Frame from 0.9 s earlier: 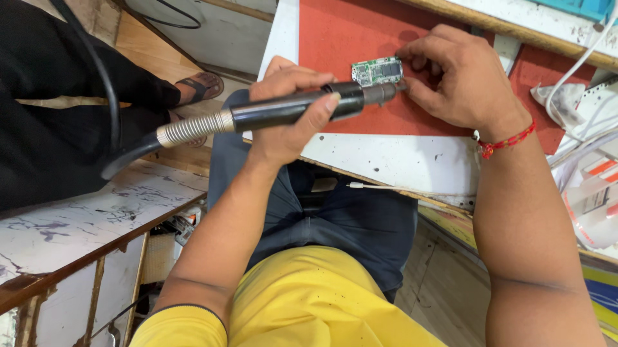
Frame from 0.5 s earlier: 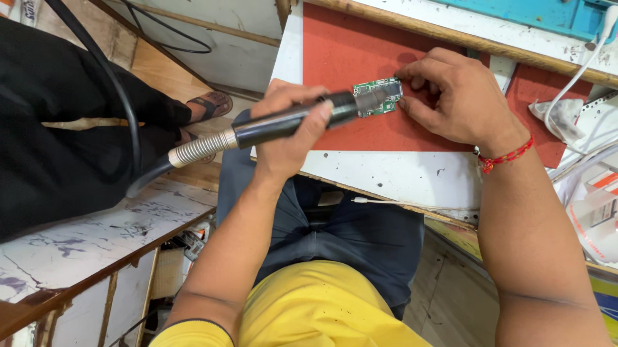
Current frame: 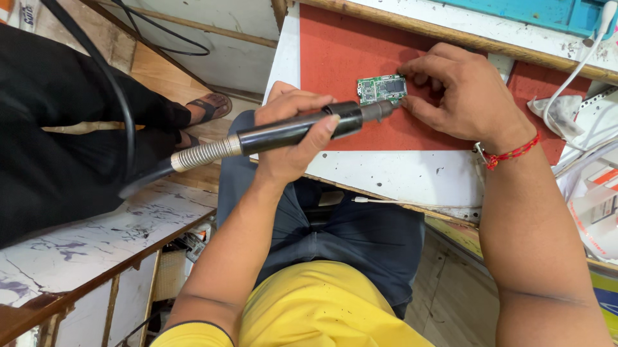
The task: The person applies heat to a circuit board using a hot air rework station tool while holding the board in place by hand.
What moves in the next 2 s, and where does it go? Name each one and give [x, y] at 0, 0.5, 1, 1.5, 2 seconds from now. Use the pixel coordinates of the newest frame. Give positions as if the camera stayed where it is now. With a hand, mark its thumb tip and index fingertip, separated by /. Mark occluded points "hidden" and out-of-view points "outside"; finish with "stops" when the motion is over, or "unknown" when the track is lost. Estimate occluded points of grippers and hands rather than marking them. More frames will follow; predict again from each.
black hot air rework gun: [290, 132] [282, 131] [278, 121] [282, 129] [282, 130]
right hand: [410, 102]/[405, 73] [409, 99]/[408, 77] [407, 101]/[411, 80] [409, 101]/[407, 81] [413, 102]/[414, 84]

